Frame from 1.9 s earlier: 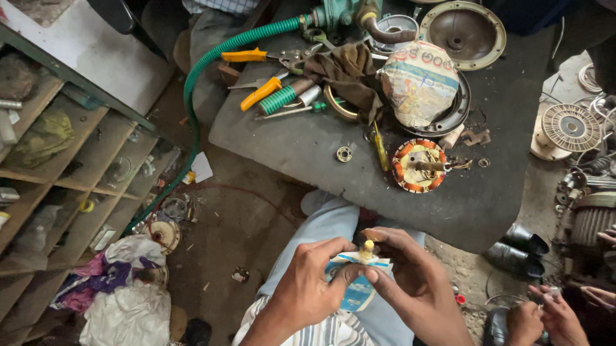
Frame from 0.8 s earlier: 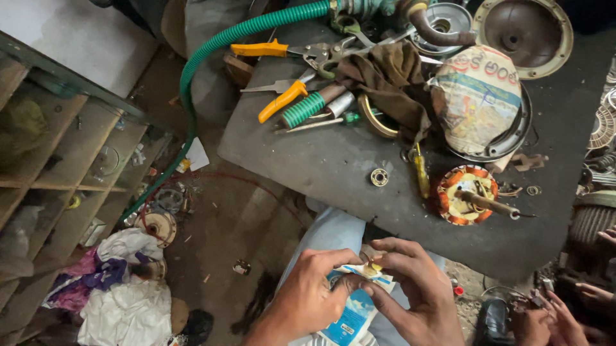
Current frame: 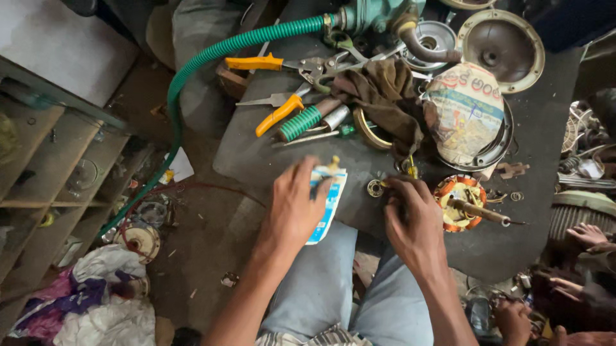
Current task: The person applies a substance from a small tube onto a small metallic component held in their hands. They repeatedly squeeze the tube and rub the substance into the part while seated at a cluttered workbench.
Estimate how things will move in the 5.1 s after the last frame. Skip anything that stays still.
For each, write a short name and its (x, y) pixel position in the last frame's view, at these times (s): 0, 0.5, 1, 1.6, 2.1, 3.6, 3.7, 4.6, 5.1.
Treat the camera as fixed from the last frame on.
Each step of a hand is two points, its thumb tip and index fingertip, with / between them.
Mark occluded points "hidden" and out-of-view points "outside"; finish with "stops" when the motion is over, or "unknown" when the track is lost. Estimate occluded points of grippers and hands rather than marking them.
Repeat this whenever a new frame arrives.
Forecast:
blue and white grease pouch with nozzle: (324, 202) (306, 186) (306, 186) (306, 186) (306, 186) (306, 186) (306, 186) (306, 186) (318, 195)
left hand: (331, 178)/(318, 163) (376, 205)/(367, 173) (374, 202)/(367, 178) (371, 202)/(367, 180) (369, 200)/(368, 179) (369, 201)/(367, 180) (369, 201)/(367, 181) (368, 196)/(364, 171) (300, 163)/(305, 147)
right hand: (393, 200)/(391, 180) (392, 203)/(387, 179) (386, 207)/(383, 179) (399, 210)/(397, 177) (377, 220)/(377, 192) (380, 212)/(389, 187) (374, 214)/(383, 186) (371, 212)/(390, 194) (328, 167)/(340, 130)

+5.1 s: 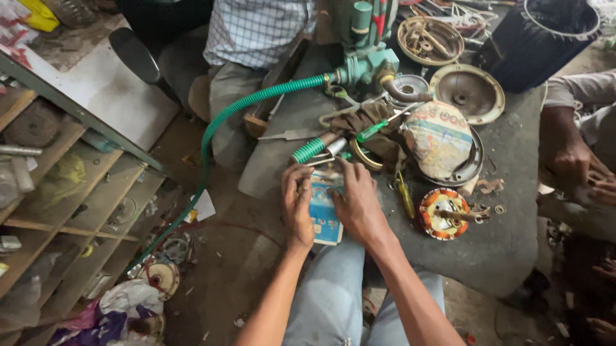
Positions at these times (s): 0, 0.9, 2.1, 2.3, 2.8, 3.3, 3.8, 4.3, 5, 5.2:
blue and white grease pouch with nozzle: (324, 211) (355, 307) (354, 337) (353, 338) (336, 274) (305, 200) stops
left hand: (308, 181)/(312, 170) (358, 293)/(350, 284) (364, 312)/(361, 302) (361, 310)/(362, 302) (336, 264)/(331, 249) (356, 200)/(357, 180) (372, 213)/(367, 195) stops
right hand: (332, 188)/(341, 156) (370, 294)/(384, 256) (374, 309)/(366, 284) (372, 308)/(366, 285) (383, 287)/(393, 259) (389, 218)/(386, 198) (392, 218)/(388, 198) (387, 224)/(383, 197) (391, 228)/(379, 197) (392, 228)/(383, 203)

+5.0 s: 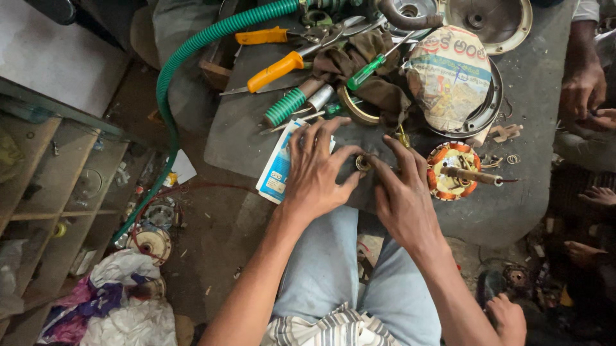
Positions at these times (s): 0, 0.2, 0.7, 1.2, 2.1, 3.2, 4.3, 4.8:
right hand: (384, 189)/(369, 155) (386, 189)/(374, 162) (391, 190)/(382, 164) (381, 193)/(377, 158) (384, 190)/(372, 158) (381, 188)/(378, 157) (381, 199)/(372, 161) (394, 190)/(382, 163)

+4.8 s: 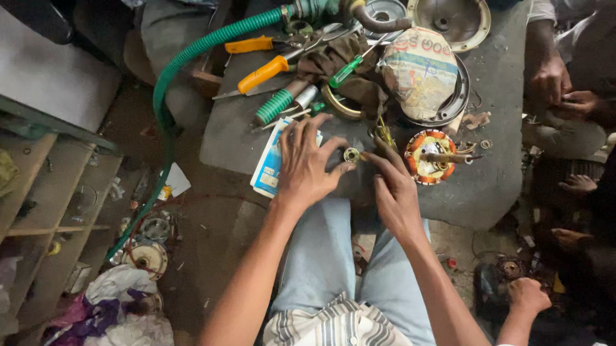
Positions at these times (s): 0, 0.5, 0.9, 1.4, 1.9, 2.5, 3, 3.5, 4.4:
right hand: (380, 179)/(367, 155) (373, 179)/(364, 152) (372, 182)/(364, 153) (372, 187)/(366, 153) (371, 188)/(363, 150) (379, 178)/(368, 147) (381, 185)/(368, 164) (370, 179)/(368, 156) (371, 185)/(373, 153)

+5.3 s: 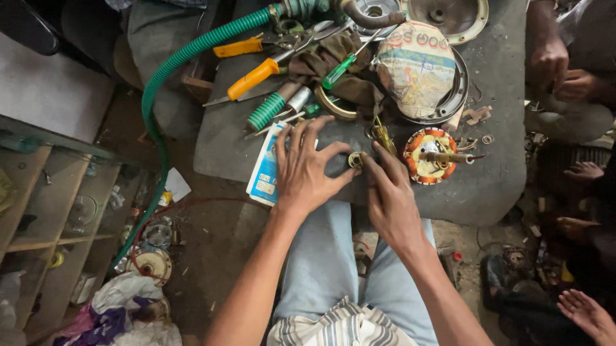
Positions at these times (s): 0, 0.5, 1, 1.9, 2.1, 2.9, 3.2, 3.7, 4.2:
blue and white grease pouch with nozzle: (270, 164) (270, 164) (270, 164) (303, 198) (335, 234) (360, 285) (360, 290) (358, 300) (365, 296)
left hand: (356, 172)/(347, 150) (356, 173)/(347, 152) (358, 176)/(346, 153) (301, 184)/(289, 161) (328, 221)/(324, 204) (357, 270)/(355, 252) (357, 272)/(359, 254) (357, 278)/(359, 259) (373, 277)/(364, 259)
right hand: (374, 184)/(365, 153) (381, 181)/(374, 155) (382, 200)/(373, 170) (318, 192)/(332, 153) (345, 220)/(360, 182) (372, 274)/(373, 237) (374, 277)/(369, 248) (373, 276)/(368, 256) (378, 266)/(374, 243)

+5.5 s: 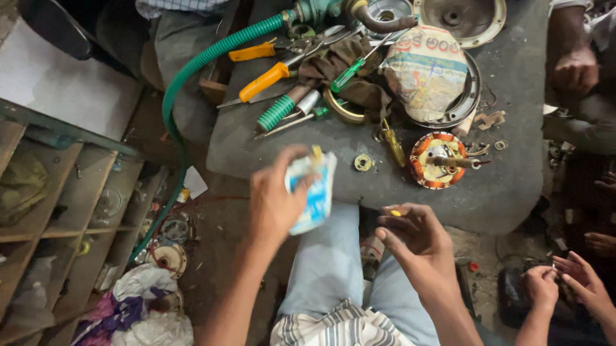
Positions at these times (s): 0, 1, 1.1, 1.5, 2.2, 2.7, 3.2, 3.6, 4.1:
blue and white grease pouch with nozzle: (311, 192) (293, 161) stops
left hand: (319, 177)/(303, 152) (358, 180)/(370, 155) (362, 186)/(368, 153) (363, 182)/(362, 148) (360, 183)/(357, 155) stops
right hand: (382, 235)/(395, 211) (383, 226)/(390, 210) (384, 221)/(390, 207) (383, 197)/(388, 181) (372, 189)/(378, 167) (371, 193)/(374, 167) (373, 197)/(375, 166) (378, 195)/(372, 163) (385, 190)/(385, 166)

